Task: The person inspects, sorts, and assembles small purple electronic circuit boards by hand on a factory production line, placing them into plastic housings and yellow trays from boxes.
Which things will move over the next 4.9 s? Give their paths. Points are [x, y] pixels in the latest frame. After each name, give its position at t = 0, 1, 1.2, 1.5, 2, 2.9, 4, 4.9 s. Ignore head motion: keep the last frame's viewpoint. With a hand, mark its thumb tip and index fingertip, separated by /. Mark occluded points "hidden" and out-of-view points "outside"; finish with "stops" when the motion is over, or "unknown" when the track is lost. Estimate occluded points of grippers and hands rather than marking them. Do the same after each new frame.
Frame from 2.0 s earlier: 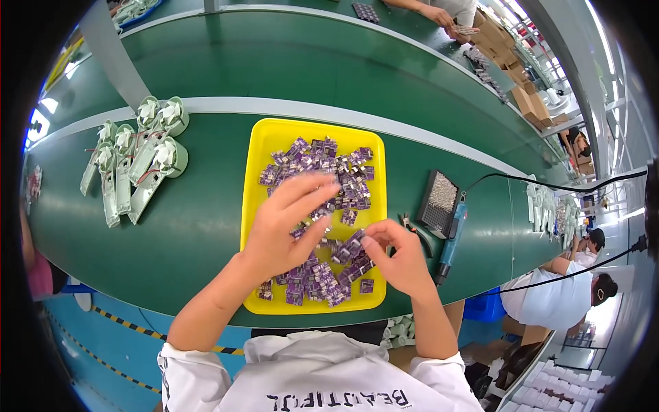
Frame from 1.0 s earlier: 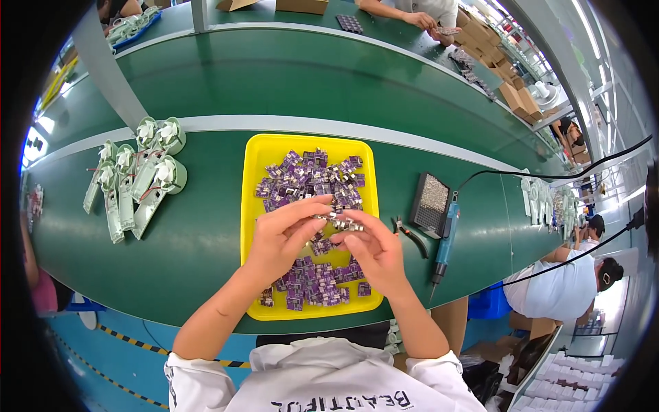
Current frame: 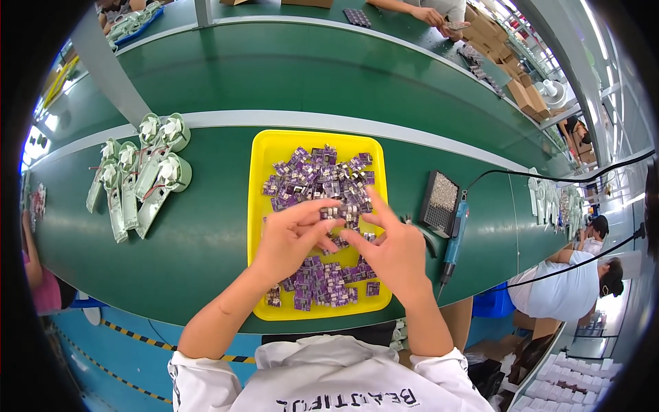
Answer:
purple circuit board strip: [338, 241] [338, 241] [344, 239] [350, 229] [350, 219] [338, 221] hidden hidden
purple circuit board strip: [336, 284] [336, 284] [336, 284] [336, 284] [336, 284] [336, 284] [354, 259] [354, 224]
left hand: [328, 222]/[333, 201] [324, 224]/[327, 187] [329, 225]/[334, 187] [335, 239]/[343, 214] [328, 228]/[333, 210] [332, 229]/[336, 209] [321, 219]/[330, 201] [333, 229]/[343, 213]
right hand: [357, 226]/[372, 193] [351, 231]/[351, 205] [353, 248]/[351, 226] [355, 240]/[357, 220] [353, 230]/[352, 203] [339, 230]/[326, 213] [349, 264]/[349, 241] [359, 231]/[351, 217]

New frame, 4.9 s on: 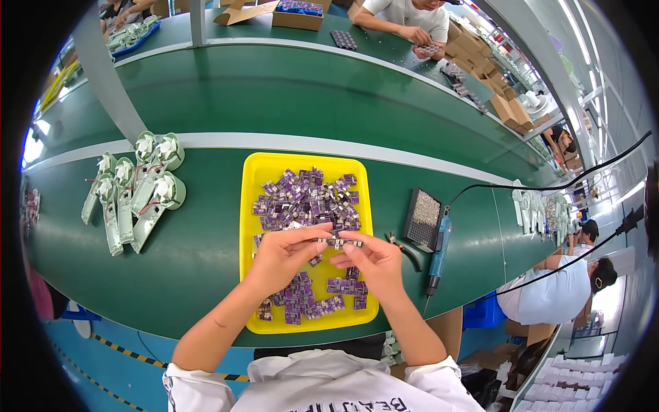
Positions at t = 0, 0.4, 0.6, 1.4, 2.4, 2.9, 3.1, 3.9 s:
purple circuit board strip: [339, 241] [338, 242] [335, 237] [325, 235] hidden hidden hidden hidden
purple circuit board strip: [347, 286] [347, 286] [347, 286] [347, 286] [346, 286] [358, 268] [353, 267] [327, 244]
left hand: [319, 247]/[328, 232] [318, 245]/[327, 233] [317, 244]/[323, 233] [316, 239]/[320, 227] [301, 230]/[307, 212] [324, 262]/[333, 238] [319, 274]/[332, 247] [288, 230]/[291, 196]
right hand: [344, 248]/[336, 235] [344, 248]/[343, 232] [347, 241]/[346, 225] [326, 239]/[329, 230] [353, 292]/[362, 269] [351, 282]/[351, 260] [338, 274]/[337, 256] [313, 250]/[309, 225]

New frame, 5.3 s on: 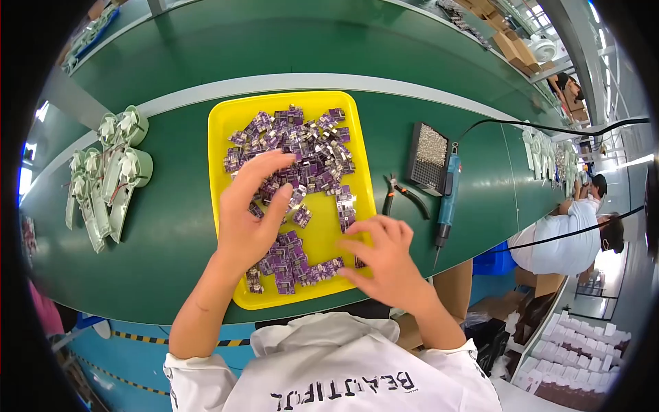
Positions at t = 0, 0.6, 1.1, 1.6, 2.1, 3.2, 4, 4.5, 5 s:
purple circuit board strip: [322, 271] [328, 209] [309, 200] [336, 194] [310, 190] hidden hidden hidden hidden
purple circuit board strip: [346, 209] hidden hidden hidden hidden [361, 199] [303, 196] [324, 187] [325, 200]
left hand: [283, 189]/[282, 155] [299, 214]/[310, 194] [288, 200]/[290, 184] [311, 201]/[308, 156] [304, 201]/[305, 179] [314, 213]/[313, 174] [290, 202]/[293, 179] [302, 194]/[295, 151] [308, 212]/[315, 187]
right hand: [351, 261]/[345, 239] [341, 218]/[336, 193] [325, 213]/[318, 188] [336, 205]/[328, 181] [317, 201]/[314, 180] [380, 217]/[375, 204] [323, 216]/[322, 190] [344, 202]/[334, 179] [334, 208]/[323, 188]

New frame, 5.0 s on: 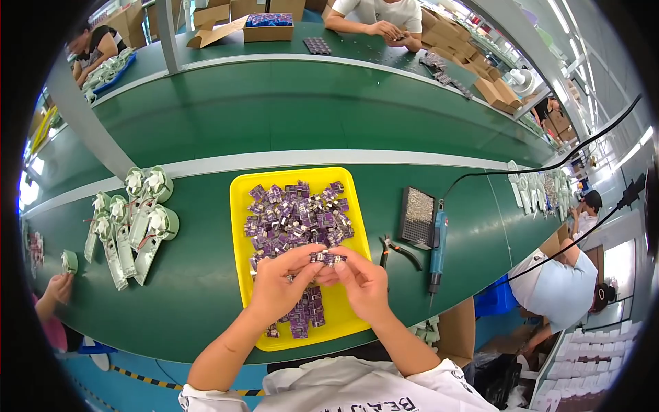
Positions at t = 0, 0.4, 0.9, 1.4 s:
right hand: [335, 265]/[325, 249] [332, 263]/[328, 248] [331, 267]/[329, 244] [334, 273]/[336, 258]

